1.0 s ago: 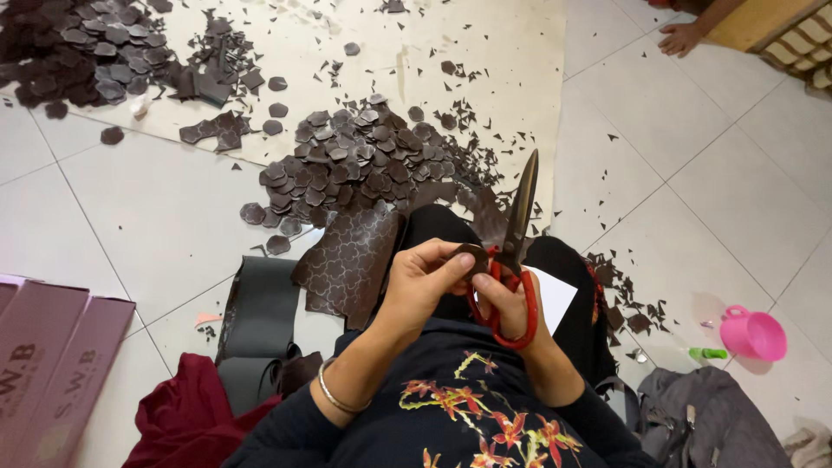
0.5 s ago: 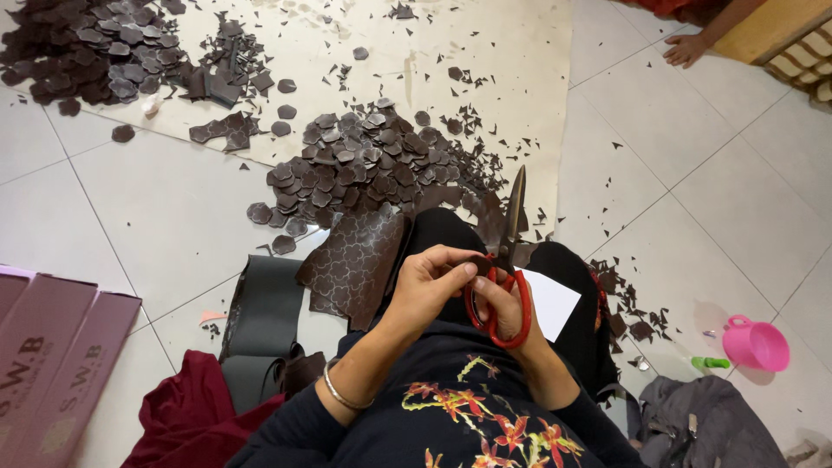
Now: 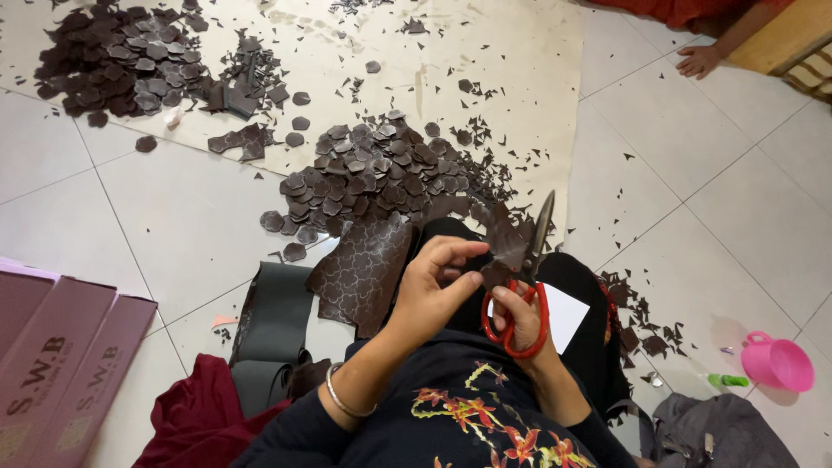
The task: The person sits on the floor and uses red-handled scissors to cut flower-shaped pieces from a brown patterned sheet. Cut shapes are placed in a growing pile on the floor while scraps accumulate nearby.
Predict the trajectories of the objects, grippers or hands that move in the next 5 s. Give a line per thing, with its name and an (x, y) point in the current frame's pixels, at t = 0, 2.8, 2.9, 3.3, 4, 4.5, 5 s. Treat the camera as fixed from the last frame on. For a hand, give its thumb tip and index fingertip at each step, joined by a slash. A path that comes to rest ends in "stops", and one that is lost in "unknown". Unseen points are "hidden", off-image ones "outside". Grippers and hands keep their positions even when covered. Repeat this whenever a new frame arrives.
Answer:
red-handled scissors: (526, 279) (502, 269) stops
small dark brown cut piece: (495, 273) (477, 263) (476, 262) (473, 268) (467, 269) (461, 247) (477, 139)
right hand: (498, 288)/(494, 296) (476, 270)/(480, 288) (474, 271)/(478, 291) (471, 275)/(473, 287) (468, 276)/(469, 283) (473, 266)/(468, 273) (471, 268)/(465, 274)

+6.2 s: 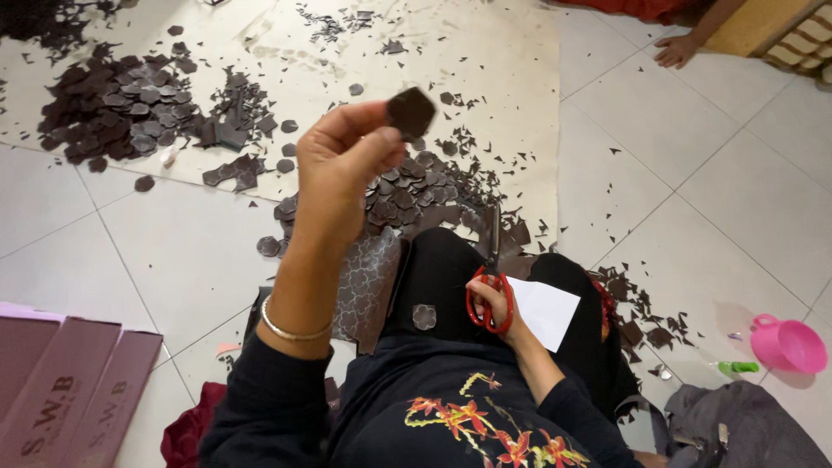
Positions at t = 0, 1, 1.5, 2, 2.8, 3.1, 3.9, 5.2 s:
red-handled scissors: (491, 276) (496, 275) (488, 277) (471, 278) (492, 274) (473, 280) (464, 295) (468, 295)
small brown piece with flower outline: (424, 316) (424, 316) (438, 299) (452, 283) (462, 283) (439, 265) (438, 257) (440, 256)
left hand: (391, 132)/(389, 108) (421, 260)/(401, 228) (428, 316)/(411, 290) (451, 274)/(440, 278) (461, 276)/(457, 275) (437, 253)/(435, 249) (446, 258)/(438, 243) (451, 261)/(440, 241)
right hand: (470, 276)/(466, 283) (474, 277)/(468, 284) (467, 277)/(461, 287) (447, 291)/(447, 295) (463, 279)/(461, 284) (451, 293)/(448, 297) (459, 312)/(439, 299) (487, 311)/(456, 319)

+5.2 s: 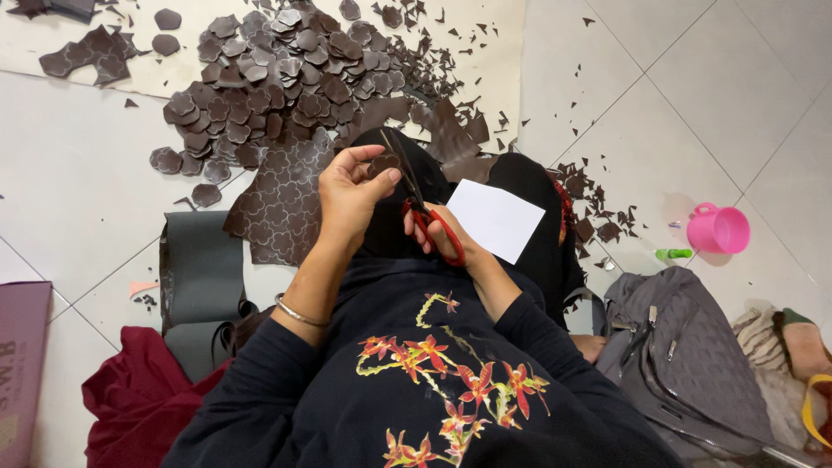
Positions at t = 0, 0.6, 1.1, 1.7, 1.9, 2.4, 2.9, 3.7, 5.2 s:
left hand: (399, 168)/(385, 145) (390, 159)/(384, 149) (391, 167)/(383, 151) (391, 168)/(383, 153) (387, 170)/(380, 155) (380, 161)/(371, 147) (386, 166)/(380, 150) (394, 169)/(385, 153) (380, 162)/(375, 147)
right hand: (442, 224)/(409, 231) (437, 218)/(398, 221) (432, 223)/(392, 223) (439, 225)/(413, 235) (439, 227)/(419, 235) (436, 227)/(425, 236) (432, 226)/(392, 225) (436, 223)/(409, 234) (426, 224)/(395, 229)

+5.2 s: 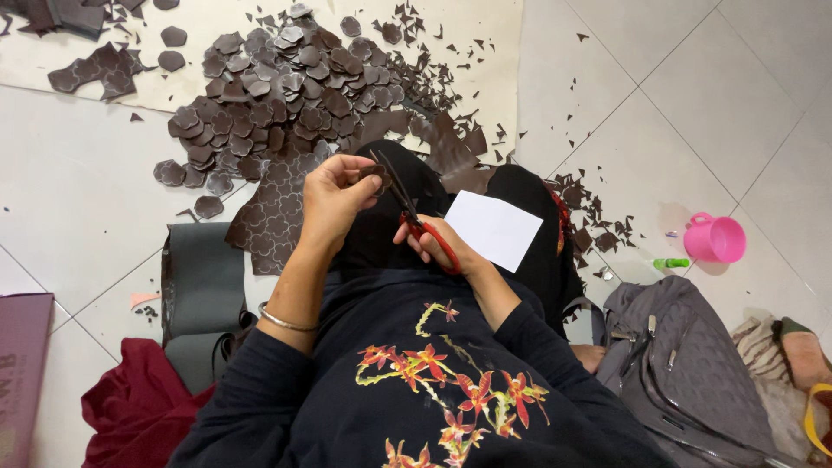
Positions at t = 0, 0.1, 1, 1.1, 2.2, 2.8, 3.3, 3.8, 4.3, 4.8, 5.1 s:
small brown piece with flower outline: (372, 175) (372, 176) (382, 178) (381, 178) (378, 179) (375, 181) (375, 182) (373, 182) (359, 175) (327, 154) hidden
left hand: (381, 174)/(375, 159) (381, 175)/(376, 160) (387, 172)/(385, 160) (387, 173)/(385, 160) (386, 180)/(379, 157) (381, 175)/(377, 159) (380, 180)/(377, 163) (377, 175)/(376, 160) (351, 155)/(356, 145) (366, 171)/(320, 149) (353, 189)/(349, 186)
right hand: (426, 234)/(395, 239) (427, 234)/(396, 241) (438, 228)/(409, 245) (438, 228)/(410, 245) (428, 231)/(393, 239) (427, 229)/(398, 243) (433, 229)/(407, 249) (427, 224)/(410, 248) (421, 198)/(407, 236) stops

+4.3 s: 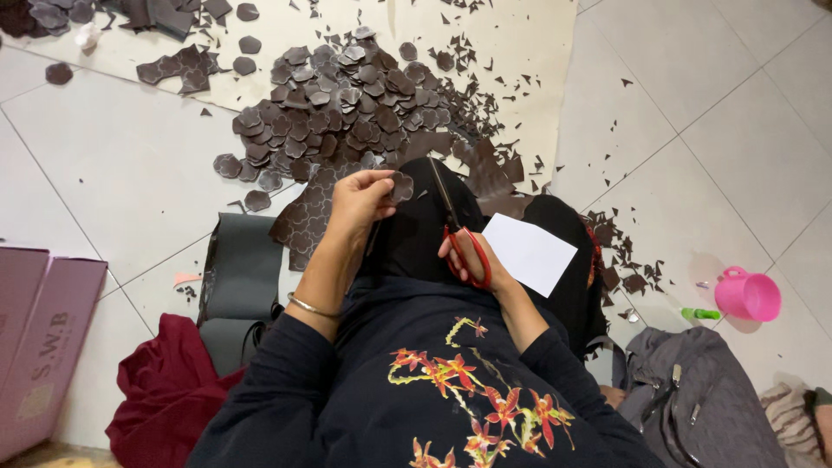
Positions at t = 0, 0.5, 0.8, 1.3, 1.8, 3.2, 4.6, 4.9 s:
red-handled scissors: (456, 227) (454, 225) (455, 225) hidden hidden (545, 217) (512, 224) (492, 215)
small brown piece with flower outline: (399, 187) (370, 164) hidden hidden hidden hidden hidden hidden
brown flower-patterned sheet: (311, 218) (311, 218) (328, 215) (508, 196) (492, 219) (431, 195) (420, 175) (401, 156)
left hand: (395, 168)/(400, 159) (405, 184)/(363, 159) (389, 200)/(385, 197) (489, 276)/(508, 246) (481, 277)/(498, 258) (435, 254)/(428, 218) (388, 218)/(393, 177) (397, 209)/(394, 179)
right hand: (455, 216)/(435, 252) (455, 218)/(436, 252) (456, 213)/(435, 249) (510, 195)/(472, 214) (503, 192)/(472, 206) (518, 196)/(513, 200) (481, 214)/(486, 207) (467, 222)/(465, 210)

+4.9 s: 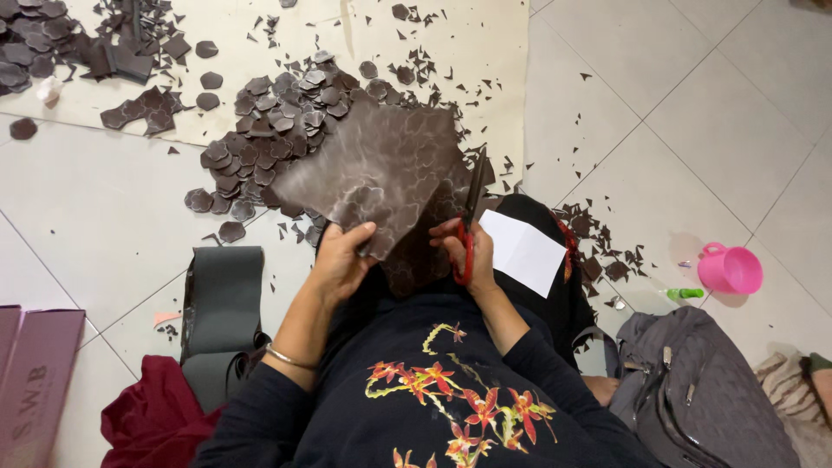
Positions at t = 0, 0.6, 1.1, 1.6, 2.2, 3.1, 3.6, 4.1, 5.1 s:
red-handled scissors: (468, 221) (494, 216) (474, 215) (510, 209) (516, 207) (432, 258) (467, 233) (511, 214) (623, 184)
brown flower-patterned sheet: (372, 173) (391, 181) (386, 225) (405, 212) (405, 191) (328, 82) (349, 157) (388, 194) (393, 227)
left hand: (374, 224)/(368, 196) (354, 227)/(372, 196) (349, 236)/(352, 217) (368, 259)/(374, 226) (359, 226)/(363, 207) (342, 177)/(345, 157) (375, 190)/(379, 168) (363, 228)/(368, 207) (316, 259)/(335, 223)
right hand: (443, 230)/(441, 219) (452, 222)/(462, 208) (448, 224)/(456, 208) (476, 211)/(482, 206) (483, 213)/(489, 205) (415, 295)/(421, 268) (450, 266)/(439, 245) (470, 214)/(486, 211) (547, 188)/(567, 185)

